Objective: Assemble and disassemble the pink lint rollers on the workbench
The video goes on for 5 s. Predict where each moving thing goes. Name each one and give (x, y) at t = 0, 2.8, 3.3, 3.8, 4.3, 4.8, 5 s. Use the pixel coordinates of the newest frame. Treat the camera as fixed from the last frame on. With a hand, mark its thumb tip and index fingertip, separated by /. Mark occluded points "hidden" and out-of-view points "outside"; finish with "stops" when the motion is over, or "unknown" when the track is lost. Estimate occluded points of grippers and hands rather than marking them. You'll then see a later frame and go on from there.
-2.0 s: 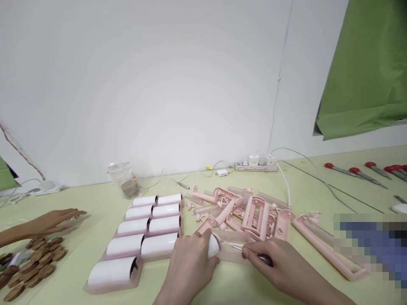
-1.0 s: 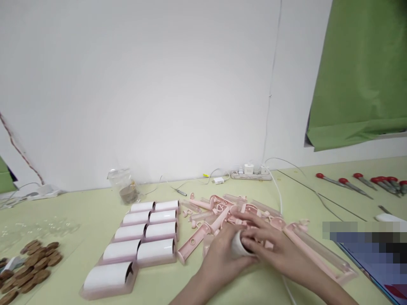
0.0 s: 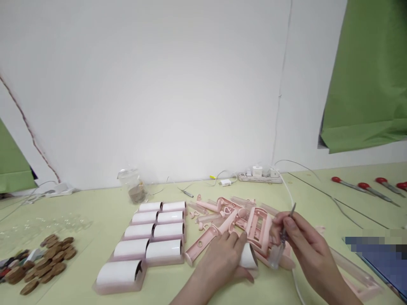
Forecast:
white lint paper roll: (246, 257) hidden (160, 275) stops
translucent pink roller cover: (252, 270) hidden (161, 291) stops
slim metal scissors: (286, 226) (305, 218) stops
white lint paper roll: (119, 273) (119, 273) (158, 272) (194, 272) (247, 255) (255, 240) (266, 227)
translucent pink roller cover: (119, 286) (119, 286) (162, 294) (201, 302) (247, 263) (232, 248) (243, 290)
right hand: (284, 221)/(274, 221) (251, 270)/(236, 259) (256, 279)/(241, 268) (245, 260)/(225, 252) (248, 235)/(232, 246) (255, 225)/(247, 228) (263, 221)/(256, 218)

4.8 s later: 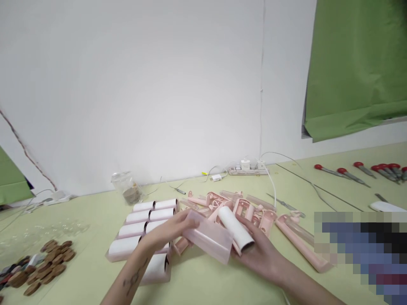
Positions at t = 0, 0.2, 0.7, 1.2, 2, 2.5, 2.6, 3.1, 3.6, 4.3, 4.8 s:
white lint paper roll: (235, 228) (244, 216) (240, 225) (233, 240) (233, 245) (231, 246) (233, 247) (219, 236) (229, 247) (237, 250) (182, 227)
translucent pink roller cover: (209, 236) (220, 272) stops
pink roller frame: (181, 245) (181, 245) (181, 245) (181, 245) (181, 245) (181, 245) (181, 245) (181, 245) (181, 245) (181, 245) (194, 222)
round pink end cap: hidden (203, 241) (205, 238) (213, 215) (212, 226) (213, 230) (214, 233) (199, 228) (222, 262) hidden hidden
left hand: (198, 224)/(203, 222) (208, 287)/(209, 273) (204, 243)/(205, 230) (211, 217)/(209, 219) (208, 232)/(208, 238) (217, 245)/(211, 238) (218, 247)/(212, 232) (211, 238)/(202, 224) (228, 265)/(224, 251) (232, 282)/(231, 263) (180, 205)/(184, 205)
right hand: (236, 215)/(229, 218) (241, 211)/(236, 208) (235, 219)/(229, 215) (227, 237)/(222, 221) (225, 254)/(219, 227) (227, 259)/(223, 228) (226, 261)/(222, 227) (234, 233)/(231, 210) (243, 228)/(236, 210) (236, 280)/(236, 212) (193, 202)/(189, 181)

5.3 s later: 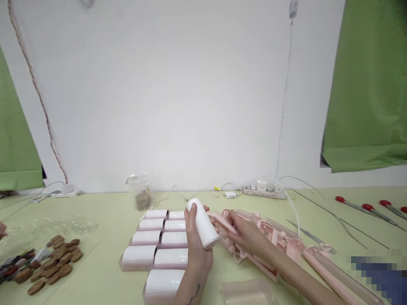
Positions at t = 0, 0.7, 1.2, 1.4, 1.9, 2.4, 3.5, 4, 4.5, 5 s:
white lint paper roll: (203, 223) (240, 247) (227, 250) (233, 250) (239, 262) (238, 266) outside outside stops
translucent pink roller cover: (248, 294) (248, 294) (248, 294) (248, 294) (248, 294) (248, 294) outside outside hidden hidden
pink roller frame: (224, 224) (252, 244) (239, 248) (245, 243) (253, 263) (252, 258) outside outside stops
left hand: (198, 204)/(200, 206) (234, 225)/(226, 217) (251, 250)/(227, 217) (254, 275)/(241, 236) (249, 289)/(247, 244) (248, 286)/(255, 254) outside/(209, 274) outside/(208, 270) outside/(218, 275) outside/(217, 274)
right hand: (226, 229)/(223, 224) (251, 232)/(245, 223) (252, 234)/(242, 219) (251, 250)/(241, 242) (262, 266)/(257, 269) (255, 268)/(256, 262) outside/(215, 300) (224, 208)/(221, 211) (214, 207)/(213, 203) (196, 209)/(197, 204)

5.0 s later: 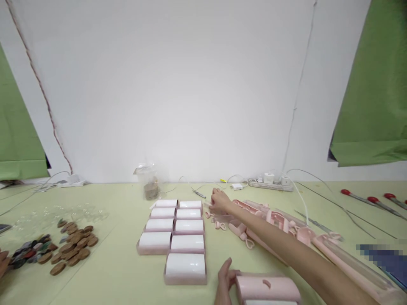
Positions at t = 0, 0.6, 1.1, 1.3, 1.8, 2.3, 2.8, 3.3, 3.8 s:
white lint paper roll: (268, 302) (264, 299) outside outside outside outside outside outside hidden
pink roller frame: (267, 287) (258, 282) (261, 289) (261, 291) (265, 300) outside (265, 302) (269, 303) (281, 302)
translucent pink roller handle: hidden (273, 261) (274, 262) (274, 263) (270, 262) (275, 266) (277, 268) (270, 273) (267, 274)
left hand: (249, 294)/(229, 258) (248, 303)/(226, 257) outside/(238, 277) outside/(240, 286) outside outside/(262, 299) outside outside/(237, 290) outside/(244, 239)
right hand: (206, 198)/(206, 193) (285, 271)/(273, 257) (269, 268)/(281, 265) (269, 267)/(283, 264) (264, 263)/(277, 262) (265, 258)/(280, 265) (266, 261)/(281, 273) (257, 274)/(273, 279) (212, 208)/(213, 208)

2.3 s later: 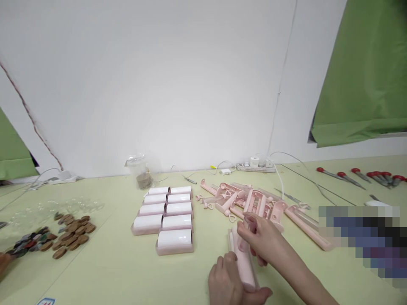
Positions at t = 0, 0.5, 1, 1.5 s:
translucent pink roller handle: (247, 232) (248, 233) (242, 238) (239, 238)
left hand: (263, 291)/(239, 259) (238, 288)/(228, 269) (226, 282)/(217, 253) (247, 259)/(223, 214)
right hand: (240, 227)/(251, 230) (240, 229)/(251, 236) (233, 240)/(245, 242) (200, 192)/(201, 192)

